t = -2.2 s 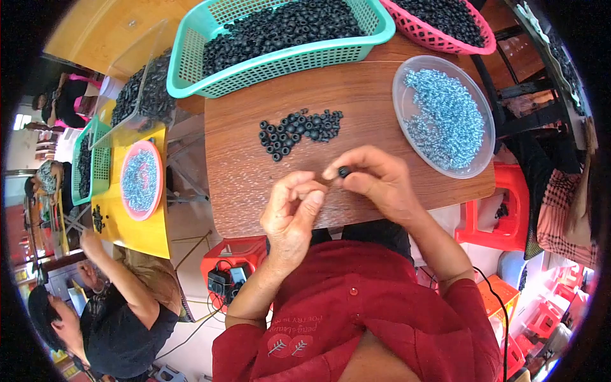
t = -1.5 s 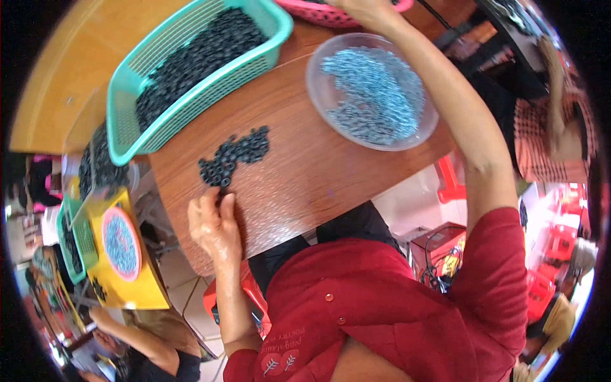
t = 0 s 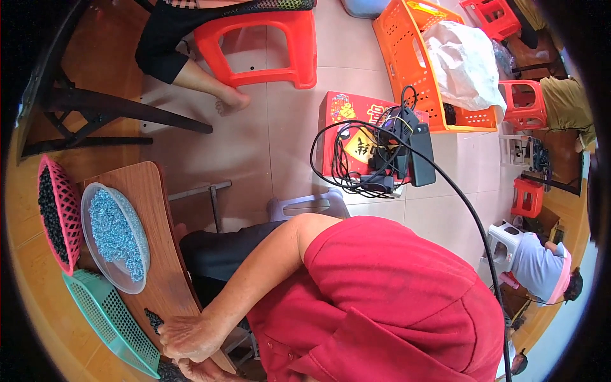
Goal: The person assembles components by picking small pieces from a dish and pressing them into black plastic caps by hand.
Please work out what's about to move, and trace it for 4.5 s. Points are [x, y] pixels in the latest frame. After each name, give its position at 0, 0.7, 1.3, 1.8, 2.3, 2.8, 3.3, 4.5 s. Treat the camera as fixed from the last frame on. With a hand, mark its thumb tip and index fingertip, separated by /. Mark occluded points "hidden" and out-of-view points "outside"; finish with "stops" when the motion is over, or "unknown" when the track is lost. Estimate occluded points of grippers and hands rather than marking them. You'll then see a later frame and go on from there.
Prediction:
left hand: [185, 361]/[184, 352] [171, 348]/[167, 331] [170, 338]/[170, 322] [172, 334]/[164, 317] [165, 324]/[166, 311] [167, 329]/[170, 317] [170, 333]/[173, 322] [172, 331]/[174, 321]
right hand: [190, 359]/[184, 351] [181, 345]/[185, 336] [179, 337]/[181, 327] [177, 326]/[165, 319] [172, 314]/[158, 317] [155, 299]/[140, 302] [119, 251]/[116, 255] [123, 257]/[121, 256]

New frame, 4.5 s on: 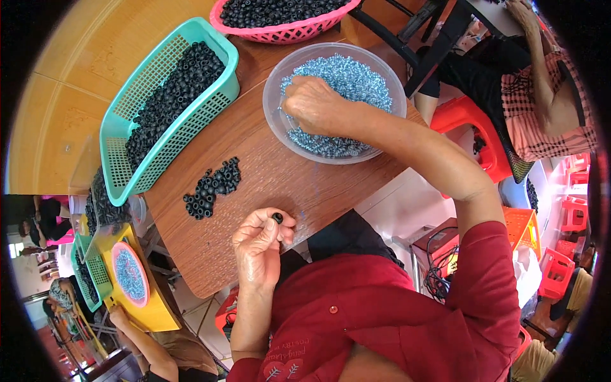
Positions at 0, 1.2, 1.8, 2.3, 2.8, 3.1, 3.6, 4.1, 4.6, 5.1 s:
black plastic cap: [277, 218] [261, 222] [240, 231] [238, 230] [238, 227] [240, 224] [247, 229] [257, 231] [268, 234] [258, 224]
small black plastic plunger: hidden hidden hidden hidden hidden [245, 210] [250, 229] hidden hidden hidden
left hand: [270, 221]/[279, 215] [257, 230]/[261, 215] [233, 237]/[242, 226] [231, 235]/[240, 226] [231, 232]/[239, 222] [235, 230]/[240, 220] [248, 233]/[246, 220] [254, 236]/[254, 224] [264, 242]/[265, 234] [249, 231]/[253, 224]
right hand: [300, 114]/[298, 111] [270, 225]/[284, 225] [245, 159]/[237, 157] [249, 171]/[246, 164] [260, 169]/[254, 165] [252, 209]/[247, 202] [255, 231]/[254, 226] [263, 234]/[253, 219] [272, 239]/[261, 232] [268, 225]/[256, 214]

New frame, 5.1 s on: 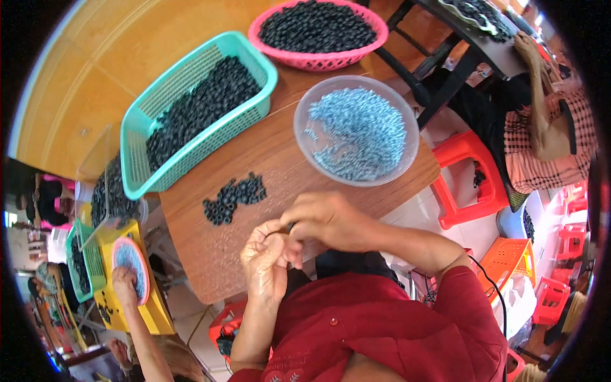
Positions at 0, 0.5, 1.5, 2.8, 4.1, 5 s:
black plastic cap: hidden hidden [254, 231] [264, 227] [261, 231] [267, 229]
left hand: [277, 235]/[279, 229] [219, 235]/[211, 227] [242, 232]/[248, 229] [258, 230]/[260, 217] [259, 234]/[261, 225] [264, 231]/[265, 224]
right hand: [297, 231]/[286, 219] [334, 38]/[321, 18] [268, 227]/[263, 221] [272, 221]/[272, 216] [297, 189]/[294, 186] [339, 123]/[340, 121]

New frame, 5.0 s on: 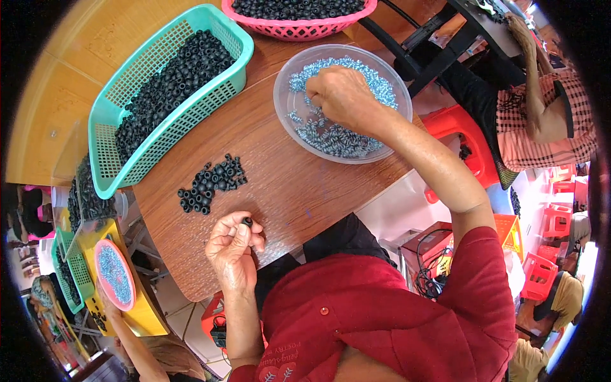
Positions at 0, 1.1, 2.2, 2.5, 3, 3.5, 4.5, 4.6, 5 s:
black plastic cap: [246, 223] [248, 220] [212, 195] [211, 190] [214, 196] [221, 197] [211, 215] [211, 219] [229, 222]
small metal spring: hidden hidden [229, 201] [233, 196] [234, 195] [236, 195] [239, 197] [237, 198] [234, 221]
left hand: [243, 226]/[244, 217] [245, 223]/[245, 215] [215, 199]/[208, 195] [214, 192]/[208, 191] [214, 200]/[207, 196] [223, 202]/[214, 198] [211, 219]/[206, 213] [211, 223]/[207, 215] [225, 228]/[222, 215]
right hand: [319, 100]/[319, 98] [303, 102]/[307, 102] [235, 204]/[237, 199] [241, 196]/[240, 191] [243, 193]/[243, 190] [238, 207]/[241, 202] [247, 197]/[248, 192] [247, 200]/[247, 196] [242, 221]/[245, 216]

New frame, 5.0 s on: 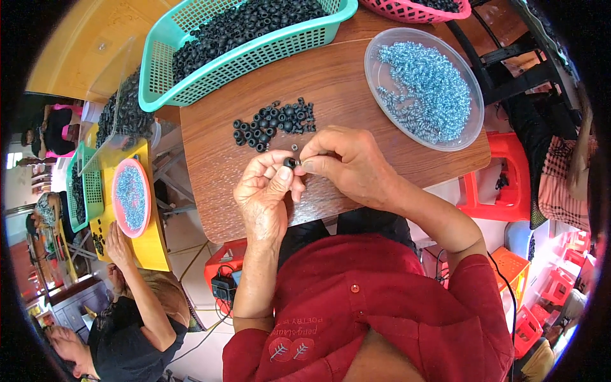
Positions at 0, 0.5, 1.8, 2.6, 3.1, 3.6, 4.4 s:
black plastic cap: [290, 163] [297, 168] [294, 168] [305, 156] [303, 156] [312, 167] [313, 164]
left hand: [285, 168]/[284, 155] [297, 175]/[293, 161] [289, 172]/[291, 161] [302, 160]/[300, 150] [300, 163]/[298, 151] [311, 172]/[307, 158] [306, 167]/[312, 155]
right hand: [308, 166]/[312, 161] [311, 171]/[312, 169] [314, 133]/[322, 127] [324, 170]/[326, 165] [324, 177]/[325, 167] [330, 172]/[334, 170] [333, 165]/[331, 163]

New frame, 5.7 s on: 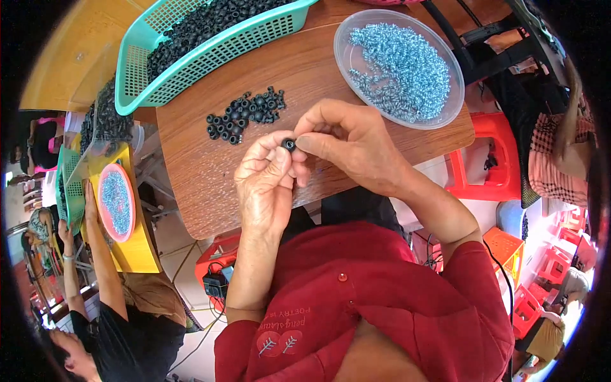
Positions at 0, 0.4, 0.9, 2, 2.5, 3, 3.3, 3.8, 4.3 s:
black plastic cap: [288, 144] [297, 149] [302, 154] [308, 171] [303, 157] [373, 36] hidden hidden hidden
small black plastic plunger: [296, 141] [303, 148] [308, 154] hidden hidden hidden hidden hidden hidden
left hand: [282, 149]/[287, 135] [293, 154]/[294, 139] [301, 158]/[299, 144] [310, 179]/[306, 164] [300, 163]/[276, 136] [172, 235]/[174, 238] [128, 206]/[129, 208] [120, 202]/[121, 203] [216, 269]/[216, 267]
right hand: [305, 141]/[304, 142] [310, 145]/[306, 141] [312, 152]/[311, 149] [312, 174]/[302, 167] [313, 168]/[295, 159] [382, 39]/[369, 39] outside [328, 18]/[324, 13] [283, 139]/[277, 132]

